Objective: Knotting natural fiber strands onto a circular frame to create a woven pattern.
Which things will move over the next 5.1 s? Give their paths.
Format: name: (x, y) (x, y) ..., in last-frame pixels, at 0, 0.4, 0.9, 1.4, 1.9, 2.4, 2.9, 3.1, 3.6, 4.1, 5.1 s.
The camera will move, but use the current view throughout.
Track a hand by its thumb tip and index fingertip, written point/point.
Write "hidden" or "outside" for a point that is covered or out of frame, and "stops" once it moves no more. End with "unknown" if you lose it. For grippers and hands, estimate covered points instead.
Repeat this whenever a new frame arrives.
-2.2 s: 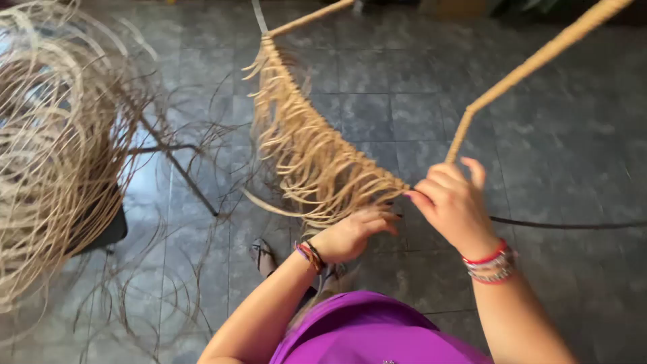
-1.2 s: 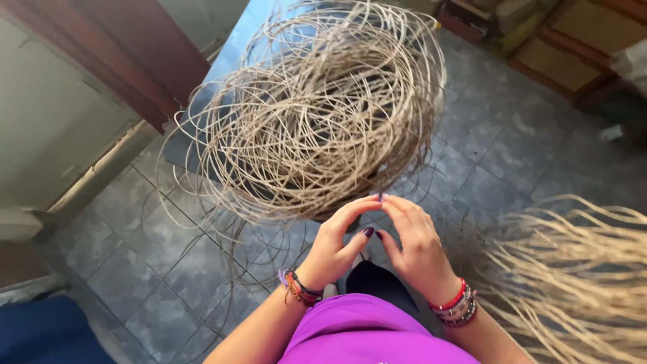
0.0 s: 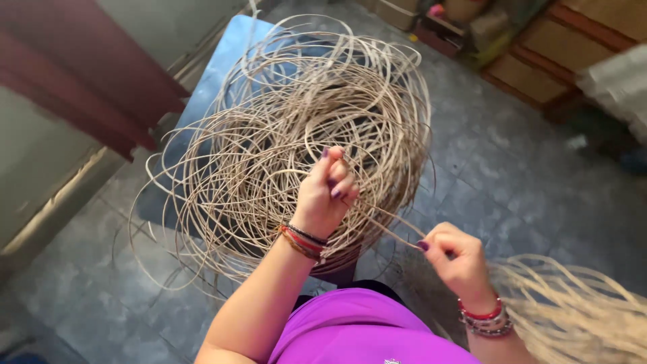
tan fiber strand: (389, 222) (391, 284) (442, 363) outside outside outside outside outside outside outside outside
left hand: (328, 152)/(339, 156) (431, 351)/(433, 339) outside outside outside outside outside outside outside outside outside
right hand: (423, 242)/(444, 264) (432, 281)/(409, 273) outside outside outside outside outside outside outside outside outside

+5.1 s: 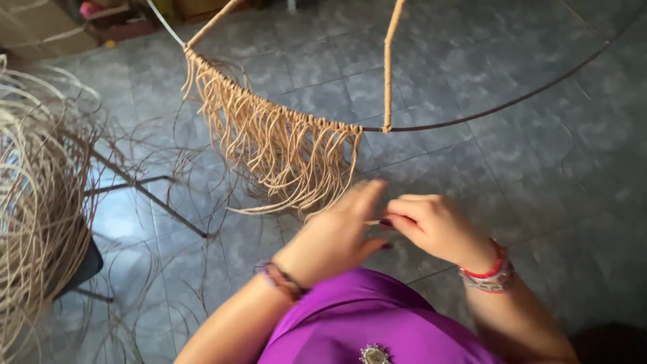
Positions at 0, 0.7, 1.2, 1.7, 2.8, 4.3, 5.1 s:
circular metal frame with fiber fringe: (288, 114) (288, 114) (288, 114) (288, 114) (286, 102) (279, 75) (279, 75)
tan fiber strand: (376, 222) (366, 197) (364, 203) (345, 193) (379, 146) (378, 166) (371, 161)
left hand: (381, 245)/(382, 181) (321, 218)/(324, 216) (345, 219)/(354, 209) (270, 188)/(276, 185) (389, 168)/(369, 135) (357, 176)/(369, 151) (359, 137)/(359, 130)
right hand: (392, 217)/(386, 223) (403, 194)/(398, 201) (375, 199)/(375, 207) (388, 201)/(369, 195) (377, 128)/(377, 132) (390, 159)/(385, 163) (379, 159)/(374, 159)

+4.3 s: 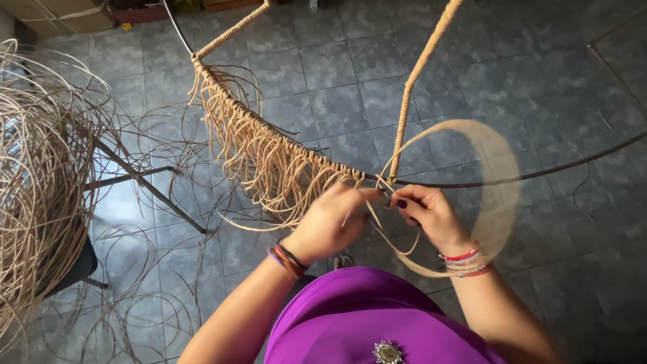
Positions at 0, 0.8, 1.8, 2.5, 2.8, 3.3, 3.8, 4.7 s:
tan fiber strand: (384, 207) (378, 199) (376, 195) (374, 198) (368, 219) (328, 194) (332, 184) (316, 212)
left hand: (361, 219)/(376, 195) (368, 177)/(369, 169) (305, 181)/(313, 180) (321, 205)/(335, 179) (345, 184)/(366, 192) (307, 98)/(308, 129) (312, 85)/(315, 120) (295, 219)/(297, 245)
right hand: (398, 198)/(392, 201) (386, 195)/(381, 194) (388, 197)/(381, 196) (385, 199)/(377, 196) (380, 210)/(368, 195) (352, 214)/(340, 217) (353, 212)/(342, 215) (347, 194)/(345, 189)

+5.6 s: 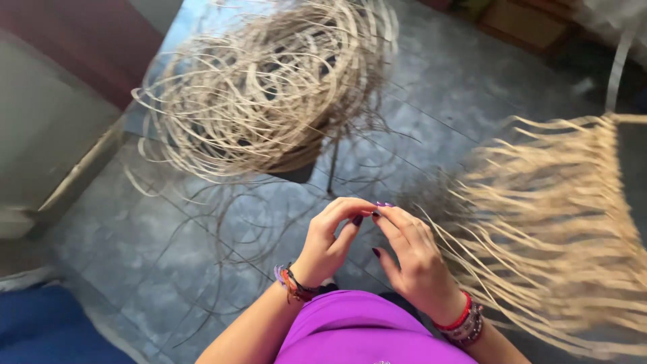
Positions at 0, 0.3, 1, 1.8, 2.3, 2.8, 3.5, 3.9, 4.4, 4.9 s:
tan fiber strand: hidden hidden (325, 110) (333, 113) (314, 107) (322, 104) (324, 121) (321, 85) (331, 112) (332, 144)
left hand: (356, 224)/(373, 210) (307, 170)/(319, 155) (304, 107)/(326, 108) (297, 86)/(301, 80) (272, 61)/(276, 58) (331, 103)/(332, 100) (216, 70)/(221, 71) (310, 84)/(316, 67) (334, 142)/(348, 114) (321, 189)/(321, 182)
right hand: (378, 247)/(375, 217) (334, 187)/(329, 157) (339, 86)/(335, 83) (347, 79)/(358, 105) (331, 119)/(351, 123) (322, 65)/(311, 71) (359, 82)/(355, 93) (344, 85)/(342, 100) (346, 101)/(341, 121) (341, 125)/(333, 136)

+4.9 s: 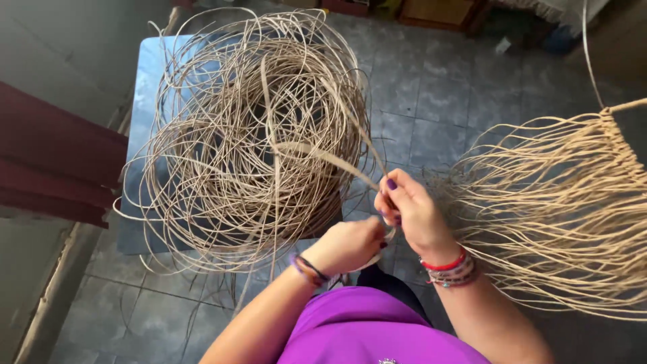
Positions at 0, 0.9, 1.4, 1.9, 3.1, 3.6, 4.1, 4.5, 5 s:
tan fiber strand: (379, 197) (457, 258) (558, 360) outside outside outside outside outside outside
left hand: (380, 243)/(375, 235) (428, 215)/(449, 225) (581, 303)/(579, 325) outside (632, 300)/(623, 299) (610, 303)/(601, 299) outside/(643, 320) outside outside
right hand: (389, 180)/(385, 193) (464, 276)/(449, 285) outside outside outside outside outside outside outside

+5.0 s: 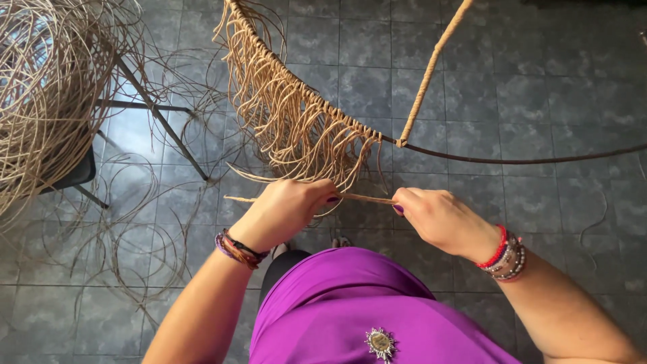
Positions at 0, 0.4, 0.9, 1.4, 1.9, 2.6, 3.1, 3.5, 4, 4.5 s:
circular metal frame with fiber fringe: (308, 94) (308, 94) (296, 86) (294, 84) stops
tan fiber strand: (366, 199) (403, 209) (383, 160) (389, 158) (389, 180) (390, 165) (384, 178) (373, 170) stops
left hand: (326, 201)/(328, 198) (358, 211)/(361, 172) (388, 193)/(387, 151) (395, 200)/(385, 153) (391, 227)/(385, 236) (349, 127)/(374, 123) (368, 175)/(373, 173) (244, 123)/(233, 152) (263, 114)/(262, 114) (257, 123)/(253, 104)
right hand: (404, 206)/(403, 210) (459, 193)/(441, 192) (391, 135)/(389, 140) (397, 139)/(400, 150) (391, 190)/(379, 191) (407, 176)/(403, 172) (396, 172)/(387, 181) (396, 161)/(385, 172) (395, 164)/(385, 175) (387, 171)/(376, 177)

